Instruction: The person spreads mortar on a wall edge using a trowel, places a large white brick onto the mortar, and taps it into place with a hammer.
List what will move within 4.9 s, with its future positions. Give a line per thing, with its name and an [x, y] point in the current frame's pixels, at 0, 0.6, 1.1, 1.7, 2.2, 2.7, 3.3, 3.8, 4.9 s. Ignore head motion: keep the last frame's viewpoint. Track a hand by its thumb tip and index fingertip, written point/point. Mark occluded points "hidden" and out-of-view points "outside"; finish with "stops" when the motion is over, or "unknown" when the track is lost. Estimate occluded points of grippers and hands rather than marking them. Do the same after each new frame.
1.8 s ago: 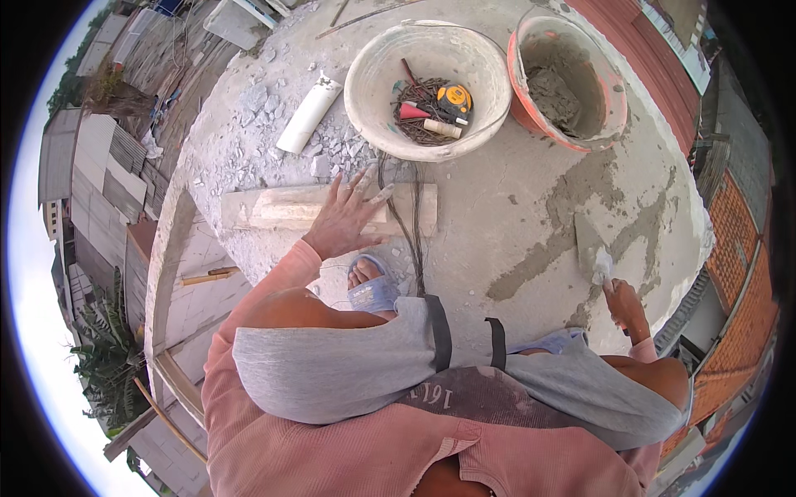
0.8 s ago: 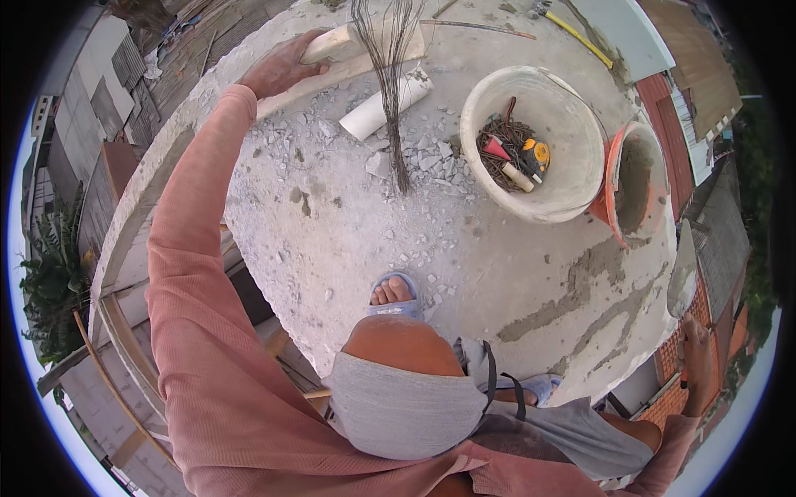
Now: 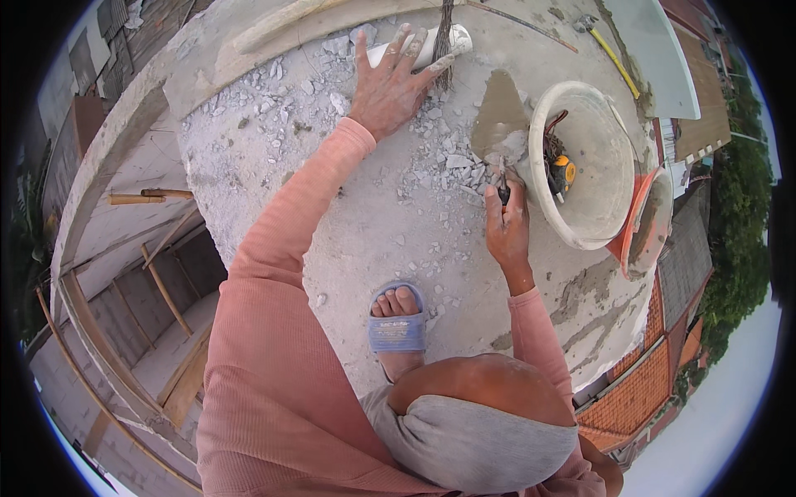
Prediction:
trowel with orange handle: [501, 143] [536, 158] [509, 175] [537, 217] [536, 254] [569, 329] [679, 268] [668, 222] [631, 190]
orange mortar bucket: [642, 225] [642, 225] [642, 225] [642, 225] [642, 225] [642, 225] [642, 225] [632, 213] [482, 155]
white bucket of tools and nails: [581, 165] [581, 165] [581, 165] [581, 165] [581, 165] [581, 165] [586, 141] [358, 90] [457, 180]
bundle of tie wire: [445, 37] [466, 24] stops
left hand: [431, 96]/[455, 73] [530, 117]/[543, 95] [456, 190]/[456, 153] [511, 276]/[520, 250] [398, 151]/[378, 118] [514, 268]/[530, 243] [544, 138]/[523, 131] [290, 166]/[299, 152] [492, 158]/[466, 110]
right hand: [490, 189]/[498, 174] [530, 196]/[524, 184] [506, 218]/[509, 211] [543, 239]/[536, 239] [530, 291]/[523, 284] [557, 360]/[549, 357] [669, 280]/[659, 279] [671, 232]/[652, 225] [635, 224]/[619, 218]

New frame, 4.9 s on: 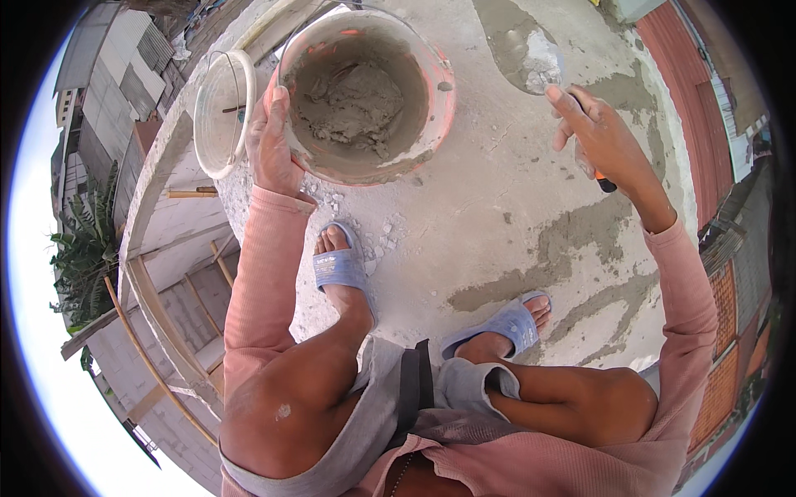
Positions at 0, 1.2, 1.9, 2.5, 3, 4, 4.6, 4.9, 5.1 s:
trowel with orange handle: [537, 68] [465, 173] [545, 170] [554, 158] [502, 228] [546, 53] [552, 49] [517, 71] [546, 52]
orange mortar bucket: [366, 96] [399, 92] [364, 90] [359, 93] [358, 91] [355, 100] [365, 94] [363, 93] [371, 94]
left hand: [283, 89]/[290, 68] [342, 45]/[355, 36] [279, 72]/[287, 58] [277, 74]/[287, 60] [279, 70]/[289, 55] [272, 85]/[283, 69] [286, 65]/[295, 53] [285, 64]/[292, 52] [292, 67]/[299, 52]
right hand: [551, 104]/[558, 117] [497, 206]/[505, 186] [556, 196]/[570, 220] [568, 172]/[568, 202] [534, 220]/[532, 263] [557, 57]/[574, 76] [557, 58]/[577, 76] [523, 76]/[550, 106] [555, 63]/[575, 82]

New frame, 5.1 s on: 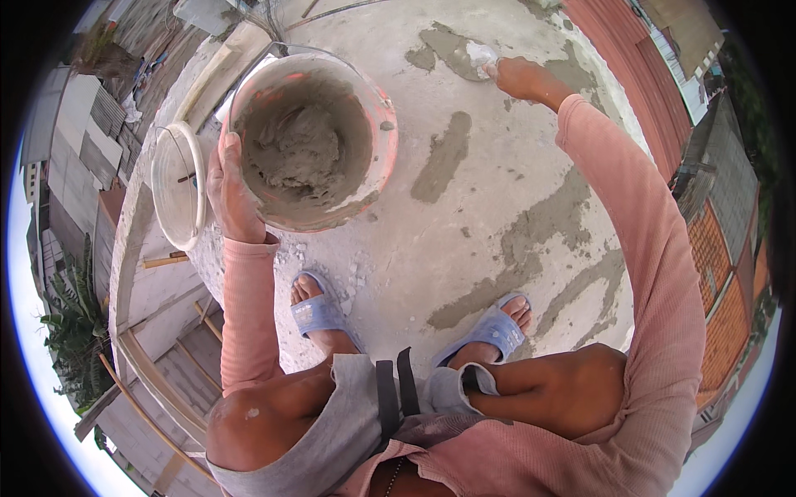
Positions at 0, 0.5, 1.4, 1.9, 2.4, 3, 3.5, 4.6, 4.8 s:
trowel with orange handle: [474, 60] [436, 143] [361, 180] [489, 277] [453, 274] [422, 300] [457, 259] [527, 215] [484, 239]
orange mortar bucket: [311, 142] [318, 142] [345, 131] [316, 132] [324, 137] [328, 129] [329, 132] [332, 132] [340, 130]
left hand: [228, 136]/[234, 117] [243, 128]/[246, 106] [308, 76]/[321, 69] [282, 112]/[289, 90] [241, 92]/[275, 72] [260, 85]/[269, 76] [256, 87]/[268, 76] [275, 89]/[304, 63] [288, 89]/[309, 62]
right hand: [484, 69]/[508, 83] [455, 137]/[485, 156] [429, 173]/[424, 159] [506, 312]/[514, 292] [469, 305]/[480, 313] [447, 307]/[444, 329] [469, 303]/[484, 297] [533, 239]/[545, 247] [488, 259]/[488, 287]

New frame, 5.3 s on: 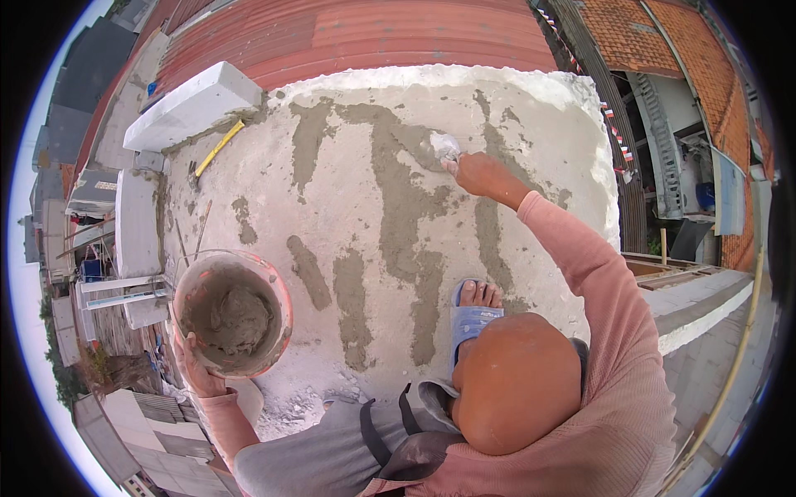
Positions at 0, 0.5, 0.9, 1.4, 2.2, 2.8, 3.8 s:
trowel with orange handle: [439, 149] [467, 192] [529, 229] [455, 183] [339, 181] [319, 163] [265, 132]
orange mortar bucket: [231, 314] [252, 217] [272, 195] [273, 187] [281, 181] [280, 172] [286, 165]
left hand: [189, 334]/[183, 314] [192, 221]/[198, 207] [216, 194]/[220, 184] [231, 185]/[238, 174] [265, 135]/[277, 127] [250, 127]/[270, 123] [254, 118]/[274, 103]
right hand: [449, 165]/[463, 171] [484, 208]/[486, 232] [546, 244]/[555, 258] [475, 215]/[495, 231] [359, 207]/[371, 192] [349, 178]/[348, 162] [321, 130]/[310, 118]

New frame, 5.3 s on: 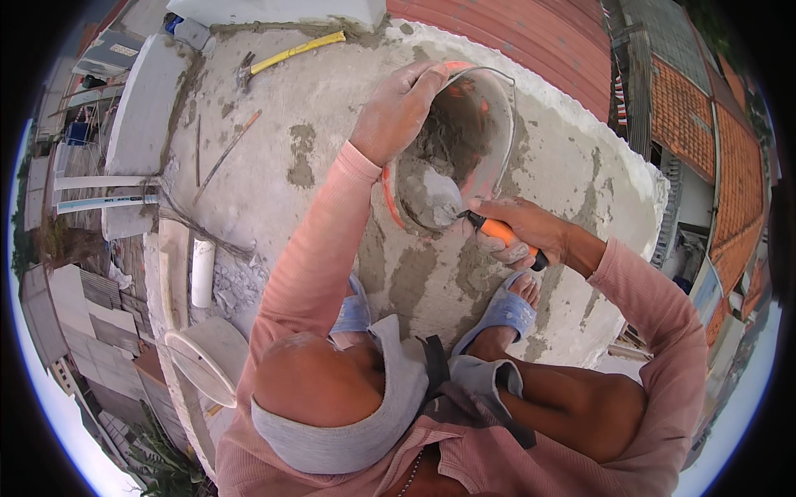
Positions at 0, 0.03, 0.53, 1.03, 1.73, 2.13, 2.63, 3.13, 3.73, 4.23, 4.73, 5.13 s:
trowel with orange handle: [442, 203] [442, 201] [478, 16] [475, 56] [449, 146] [433, 184] [488, 59] [539, 93] [455, 156] [471, 130] [555, 104] [590, 120]
orange mortar bucket: [445, 147] [444, 145] [376, 156] [373, 155] [427, 139] [414, 126] [367, 144] [391, 131] [443, 137] [388, 123] [368, 136] [406, 127]
left hand: [437, 74]/[448, 82] [432, 73]/[444, 80] [286, 159]/[300, 143] [292, 146]/[307, 127] [421, 79]/[418, 72] [370, 67]/[374, 61] [281, 144]/[296, 133] [326, 96]/[335, 89] [443, 75]/[437, 65] [316, 78]/[338, 75] [284, 120]/[300, 115] [328, 74]/[346, 80]
right hand: [473, 203]/[470, 235] [481, 204]/[475, 238] [492, 61]/[500, 65] [486, 83]/[493, 77] [480, 183]/[487, 177] [484, 186]/[475, 215] [509, 72]/[513, 68] [553, 122]/[557, 119] [482, 182]/[489, 181] [537, 153]/[513, 178] [568, 126]/[574, 123] [597, 150]/[599, 149]

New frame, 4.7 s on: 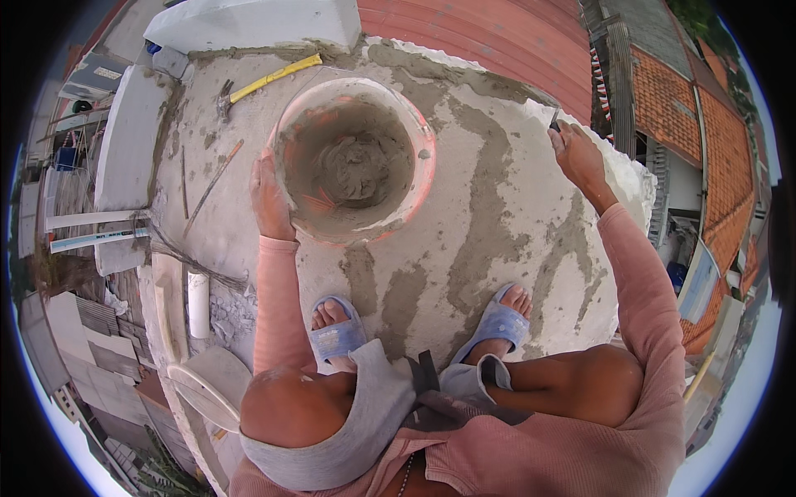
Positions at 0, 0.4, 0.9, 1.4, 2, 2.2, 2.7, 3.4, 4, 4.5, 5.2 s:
trowel with orange handle: [539, 112] [574, 127] [451, 158] [431, 187] [572, 131] [594, 146] [506, 115] [432, 200] [503, 128] [539, 108] [599, 167]
orange mortar bucket: [352, 162] [388, 153] [431, 155] [400, 151] [349, 161] [356, 161] [407, 156] [431, 177] [347, 163] [358, 161] [400, 157]
left hand: [267, 151]/[283, 144] [306, 105]/[325, 108] [435, 87]/[432, 86] [336, 108]/[350, 103] [265, 159]/[281, 152] [276, 151]/[290, 147] [360, 92]/[367, 94] [416, 122]/[418, 113] [263, 169]/[283, 159] [276, 168]/[285, 163] [332, 117]/[334, 114]
right hand: [553, 135]/[559, 129] [583, 157]/[585, 155] [485, 187]/[501, 184] [491, 193]/[488, 220] [588, 152]/[592, 147] [601, 172]/[604, 169] [553, 156]/[555, 145] [454, 212]/[467, 226] [549, 154]/[530, 174] [553, 129]/[561, 123] [607, 183]/[613, 176]

